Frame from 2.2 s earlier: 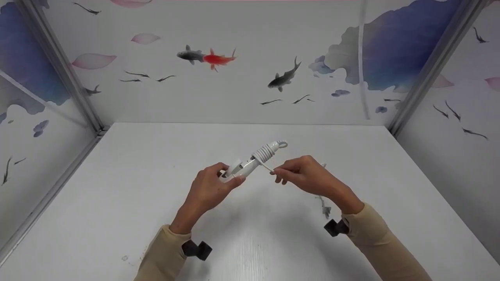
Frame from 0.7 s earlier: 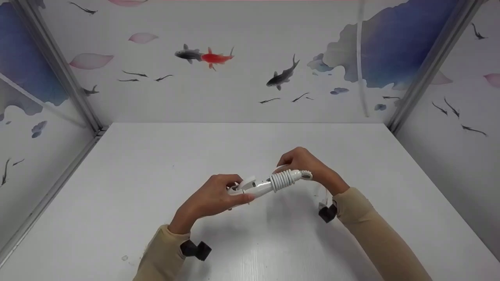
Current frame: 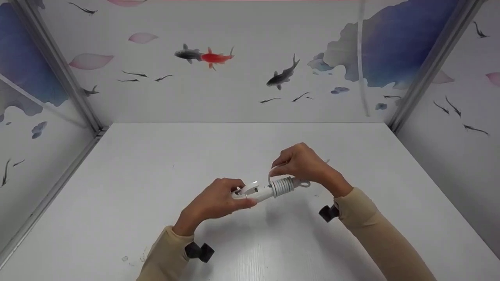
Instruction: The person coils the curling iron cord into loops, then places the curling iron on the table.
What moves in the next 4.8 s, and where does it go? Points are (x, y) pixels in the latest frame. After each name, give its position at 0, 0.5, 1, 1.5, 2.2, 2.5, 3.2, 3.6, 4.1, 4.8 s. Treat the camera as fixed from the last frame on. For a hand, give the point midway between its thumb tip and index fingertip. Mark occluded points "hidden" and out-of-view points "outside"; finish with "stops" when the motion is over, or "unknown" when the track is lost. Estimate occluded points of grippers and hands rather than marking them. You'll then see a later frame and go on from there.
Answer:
white curling iron with cord: (256, 194) (252, 186) (250, 184) (243, 171) (245, 169) (246, 170) (249, 172) (255, 188) (257, 199) (249, 184)
left hand: (256, 200) (252, 194) (249, 191) (242, 179) (244, 177) (244, 178) (248, 182) (255, 195) (253, 204) (249, 192)
right hand: (273, 174) (268, 172) (268, 172) (270, 173) (268, 178) (267, 174) (273, 176) (286, 181) (276, 182) (266, 174)

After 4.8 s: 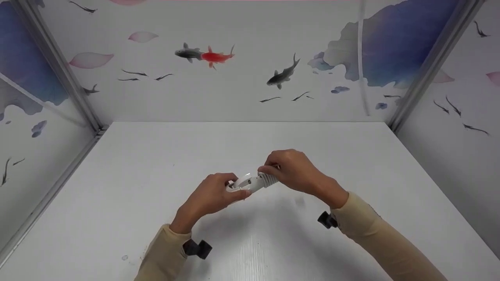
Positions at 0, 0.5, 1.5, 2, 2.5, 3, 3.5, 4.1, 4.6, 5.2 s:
white curling iron with cord: (249, 183) (244, 172) (243, 166) (248, 172) (253, 196) (256, 202) (250, 187) (240, 169) (242, 169) (250, 178)
left hand: (249, 191) (245, 180) (244, 174) (249, 180) (251, 201) (255, 206) (251, 194) (240, 176) (243, 176) (251, 185)
right hand: (266, 173) (268, 173) (270, 179) (271, 179) (275, 185) (272, 187) (265, 178) (261, 173) (265, 181) (268, 189)

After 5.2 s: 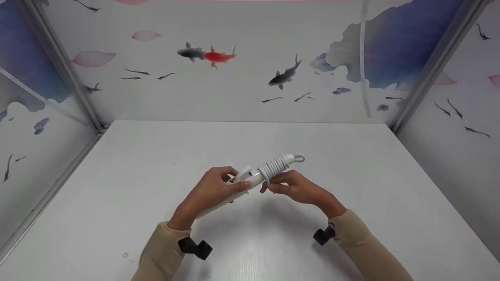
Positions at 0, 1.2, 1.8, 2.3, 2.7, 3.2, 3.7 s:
white curling iron with cord: (251, 178) (260, 209) (258, 206) (259, 194) (259, 190) (255, 185) (253, 179)
left hand: (251, 184) (260, 212) (257, 209) (260, 198) (259, 192) (258, 185) (255, 177)
right hand: (269, 189) (278, 199) (271, 190) (274, 177) (273, 174) (272, 170) (272, 166)

